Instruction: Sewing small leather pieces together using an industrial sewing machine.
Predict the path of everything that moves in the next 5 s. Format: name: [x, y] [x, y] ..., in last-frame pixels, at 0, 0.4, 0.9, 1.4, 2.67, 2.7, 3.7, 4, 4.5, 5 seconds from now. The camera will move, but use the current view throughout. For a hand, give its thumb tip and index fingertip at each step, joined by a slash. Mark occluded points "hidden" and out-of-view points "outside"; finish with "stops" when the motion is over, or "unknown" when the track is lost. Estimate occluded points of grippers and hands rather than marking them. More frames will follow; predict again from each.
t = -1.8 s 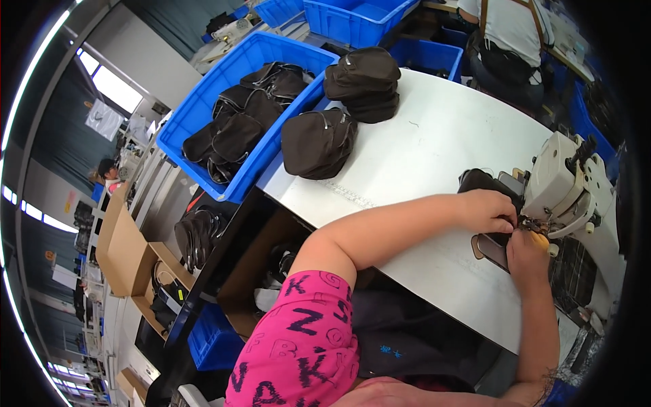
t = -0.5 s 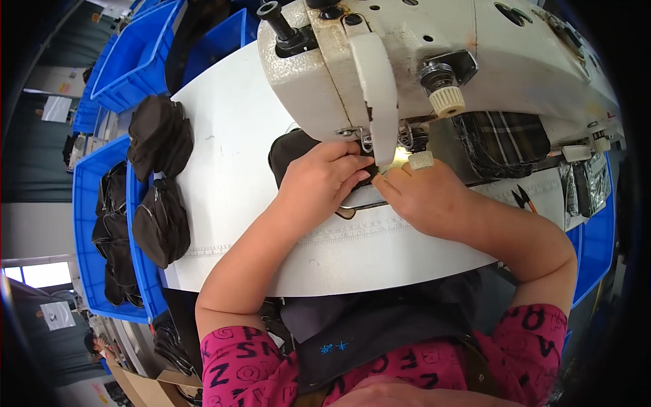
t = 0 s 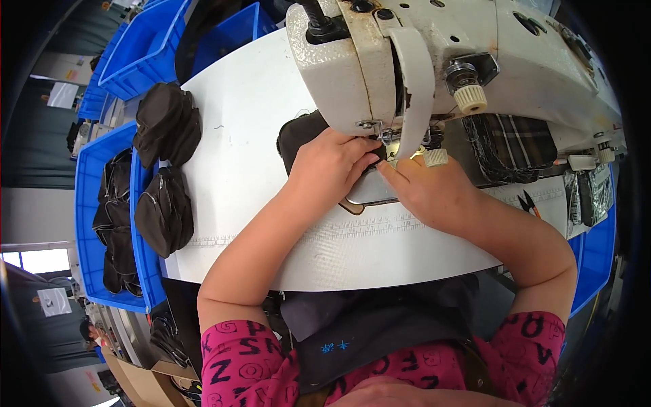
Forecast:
dark brown zippered pouch: [321, 147] [323, 146] [319, 143] [316, 137] [319, 148] [320, 148] [320, 151] [320, 152] [324, 152] [329, 160]
left hand: [370, 160]/[374, 146] [366, 159]/[373, 145] [365, 158]/[367, 146] [366, 150]/[364, 143] [360, 168]/[367, 157] [360, 169]/[369, 157] [359, 170]/[380, 155] [357, 176]/[375, 155] [363, 175]/[376, 152] [360, 173]/[369, 149]
right hand: [406, 186]/[387, 164] [405, 189]/[383, 166] [402, 188]/[382, 165] [406, 178]/[382, 154] [397, 180]/[386, 171] [397, 181]/[385, 171] [403, 167]/[396, 159] [404, 167]/[393, 157] [409, 169]/[393, 151] [409, 170]/[390, 150]

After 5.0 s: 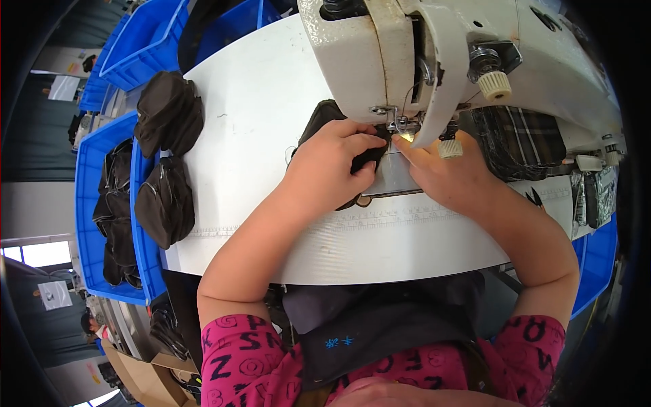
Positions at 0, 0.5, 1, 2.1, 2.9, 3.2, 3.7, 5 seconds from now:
dark brown zippered pouch: [336, 151] [342, 153] [346, 156] [350, 174] [353, 163] [349, 161] [350, 161] [346, 146]
left hand: [368, 164]/[377, 140] [373, 155]/[371, 144] [375, 179]/[373, 146] [374, 167]/[380, 140] [376, 202]/[392, 156] [360, 176]/[369, 145] [360, 182]/[382, 161] [370, 177]/[384, 158]
right hand: [417, 162]/[398, 142] [409, 176]/[388, 157] [408, 181]/[387, 164] [414, 185]/[396, 166] [416, 173]/[398, 154] [397, 208]/[385, 191] [404, 212]/[402, 201] [412, 197]/[408, 184]

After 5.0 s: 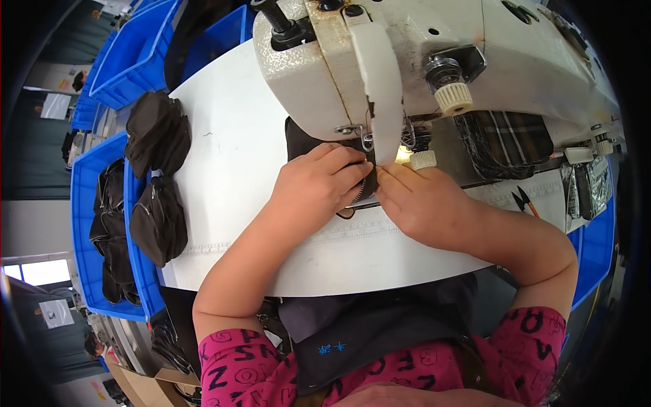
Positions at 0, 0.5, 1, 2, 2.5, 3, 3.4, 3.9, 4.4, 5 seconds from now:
dark brown zippered pouch: [328, 159] [328, 152] [325, 147] [321, 148] [319, 142] [310, 142] [309, 143] [309, 141] [306, 147] [310, 136]
left hand: [354, 188]/[365, 169] [355, 178]/[365, 162] [352, 181]/[357, 158] [352, 180]/[367, 165] [354, 179]/[370, 164] [359, 171]/[367, 154] [356, 173]/[366, 153] [350, 174]/[367, 155] [359, 169]/[367, 150] [327, 183]/[333, 150]
right hand: [397, 205]/[391, 192] [398, 202]/[389, 184] [396, 189]/[373, 166] [394, 195]/[383, 182] [394, 197]/[386, 187] [397, 185]/[384, 172] [395, 187]/[377, 169] [391, 185]/[377, 174] [394, 180]/[379, 168] [393, 183]/[374, 157]

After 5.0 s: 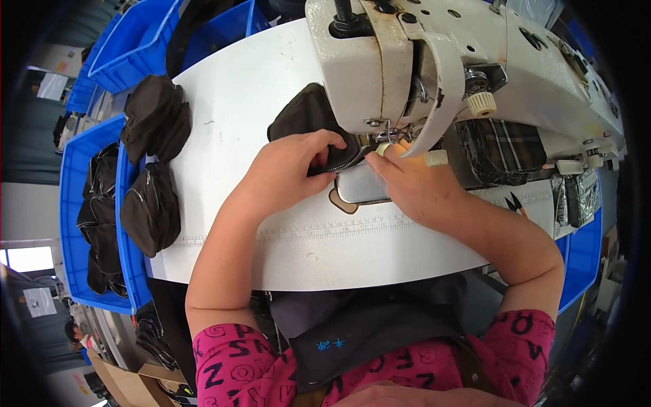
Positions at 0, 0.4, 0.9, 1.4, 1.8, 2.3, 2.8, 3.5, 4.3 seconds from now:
dark brown zippered pouch: [315, 132] [328, 163] [331, 162] [327, 167] [325, 161] [323, 160] [320, 159] [320, 155] [326, 168]
left hand: [329, 179]/[337, 147] [343, 173]/[353, 143] [347, 178]/[357, 156] [347, 178]/[362, 151] [351, 153]/[354, 143] [351, 172]/[358, 161] [358, 174]/[373, 159] [356, 177]/[365, 159] [357, 199]/[371, 173]
right hand: [392, 183]/[376, 157] [384, 199]/[366, 183] [384, 210]/[369, 188] [377, 208]/[369, 191] [377, 207]/[363, 189] [375, 209]/[368, 193] [380, 215]/[366, 193] [385, 206]/[371, 184] [394, 209]/[386, 196]

